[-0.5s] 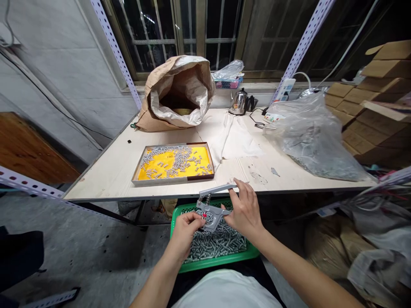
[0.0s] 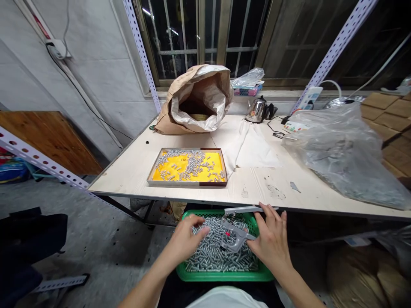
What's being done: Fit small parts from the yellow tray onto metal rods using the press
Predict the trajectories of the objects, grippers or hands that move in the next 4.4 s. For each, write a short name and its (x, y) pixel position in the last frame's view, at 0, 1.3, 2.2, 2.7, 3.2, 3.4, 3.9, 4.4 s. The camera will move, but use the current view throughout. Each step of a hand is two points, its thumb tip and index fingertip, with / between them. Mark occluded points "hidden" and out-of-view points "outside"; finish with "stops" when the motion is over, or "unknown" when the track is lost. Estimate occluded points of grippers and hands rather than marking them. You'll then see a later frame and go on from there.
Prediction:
gray metal hand press pliers: (240, 230) (229, 220) (229, 222) (228, 225) (227, 225) (226, 226) (226, 220) (224, 222)
left hand: (203, 222)/(203, 221) (216, 222)/(206, 206) (217, 229)/(213, 207) (217, 234)/(214, 207) (216, 235)/(210, 207) (216, 236)/(209, 207) (201, 213)/(201, 212) (216, 233)/(213, 239)
right hand: (250, 228)/(253, 212) (243, 215)/(242, 201) (241, 217)/(242, 204) (240, 220)/(240, 204) (239, 219)/(239, 203) (238, 218)/(238, 206) (236, 218)/(237, 217) (233, 215)/(237, 208)

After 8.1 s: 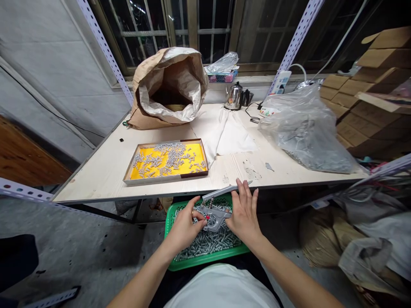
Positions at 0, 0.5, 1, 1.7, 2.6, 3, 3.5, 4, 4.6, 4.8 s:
gray metal hand press pliers: (218, 212) (216, 213) (217, 209) (221, 215) (224, 217) (215, 206) (212, 202) (213, 206) stops
left hand: (205, 221)/(200, 197) (205, 222)/(199, 197) (192, 208)/(190, 201) (196, 219)/(198, 225) unknown
right hand: (232, 212)/(229, 193) (228, 206)/(227, 194) (227, 206)/(225, 205) (229, 211)/(231, 197) (232, 211)/(231, 196) (225, 202)/(224, 187) (226, 196)/(222, 182) (228, 202)/(224, 185) (224, 202)/(223, 195) (223, 204)/(223, 204)

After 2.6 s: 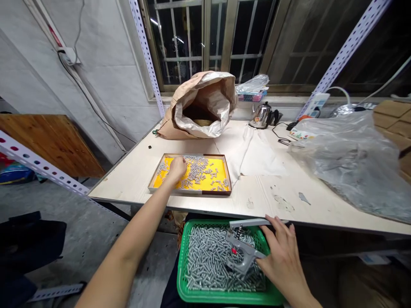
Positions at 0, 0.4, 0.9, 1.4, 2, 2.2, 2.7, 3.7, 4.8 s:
gray metal hand press pliers: (248, 248) (238, 232) (235, 226) (236, 232) (234, 234) (235, 230) (232, 237) (248, 244) (238, 240)
right hand: (257, 242)/(257, 224) (249, 229)/(249, 211) (252, 223)/(248, 206) (253, 231)/(251, 210) (249, 230)/(247, 220) (247, 230)/(246, 231) (245, 231)/(248, 218) (257, 240)/(261, 224) (254, 239)/(252, 220)

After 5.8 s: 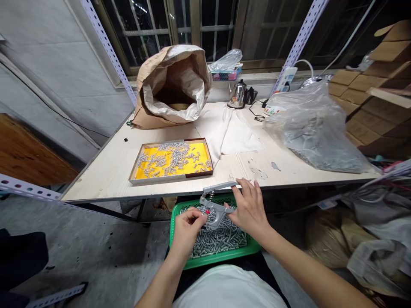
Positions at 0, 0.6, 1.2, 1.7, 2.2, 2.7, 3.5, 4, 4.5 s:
gray metal hand press pliers: (218, 207) (223, 215) (224, 204) (222, 207) (222, 210) (221, 208) (215, 215) (234, 226) (232, 227)
left hand: (205, 213)/(203, 219) (167, 151)/(169, 152) (191, 181)/(190, 183) (214, 217)/(208, 219) (213, 222)/(209, 223) (198, 202)/(201, 209) (206, 224)/(203, 231) (186, 207)/(185, 207) (170, 152)/(167, 150)
right hand: (228, 201)/(231, 188) (235, 210)/(232, 195) (235, 200)/(237, 185) (235, 201)/(235, 187) (233, 202)/(234, 189) (232, 206)/(231, 206) (230, 211)/(228, 203) (243, 220)/(244, 207) (240, 221)/(242, 209)

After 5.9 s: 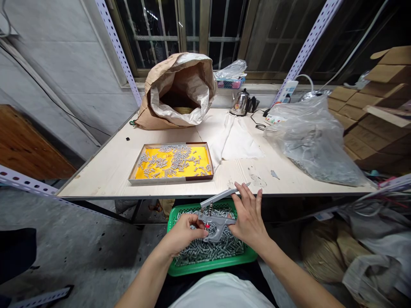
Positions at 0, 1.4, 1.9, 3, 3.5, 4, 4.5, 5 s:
gray metal hand press pliers: (218, 219) (217, 217) (223, 224) (223, 221) (223, 209) (218, 209) stops
left hand: (209, 234)/(205, 232) (193, 221)/(191, 228) (165, 167)/(166, 167) (171, 164)/(168, 160) (187, 185)/(187, 185) (209, 216)/(205, 218) (211, 221)/(208, 221) (211, 218)/(209, 219)
right hand: (233, 214)/(229, 195) (228, 208)/(231, 194) (233, 214)/(236, 202) (230, 213)/(234, 200) (233, 204)/(237, 192) (230, 204)/(231, 191) stops

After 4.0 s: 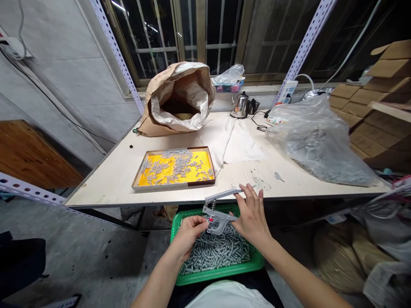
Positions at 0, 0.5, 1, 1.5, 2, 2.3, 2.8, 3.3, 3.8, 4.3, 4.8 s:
gray metal hand press pliers: (222, 215) (222, 218) (221, 217) (219, 211) (217, 216) (219, 221) (235, 230) (229, 228) (218, 213) stops
left hand: (212, 222)/(208, 224) (214, 227)/(211, 228) (214, 225)/(212, 226) (197, 218)/(202, 215) (209, 228)/(210, 231) (209, 229)/(207, 234) (193, 232)/(193, 234) (168, 175)/(166, 175) (202, 218)/(194, 207) (209, 224)/(199, 209) (208, 222)/(199, 208)
right hand: (233, 209)/(233, 196) (236, 215)/(233, 197) (235, 212)/(235, 195) (232, 209)/(232, 203) (227, 208)/(230, 203) (229, 215)/(231, 197) (244, 226)/(243, 207) (240, 224)/(239, 207) (228, 209)/(227, 190) (230, 212)/(227, 192) (232, 214)/(229, 191)

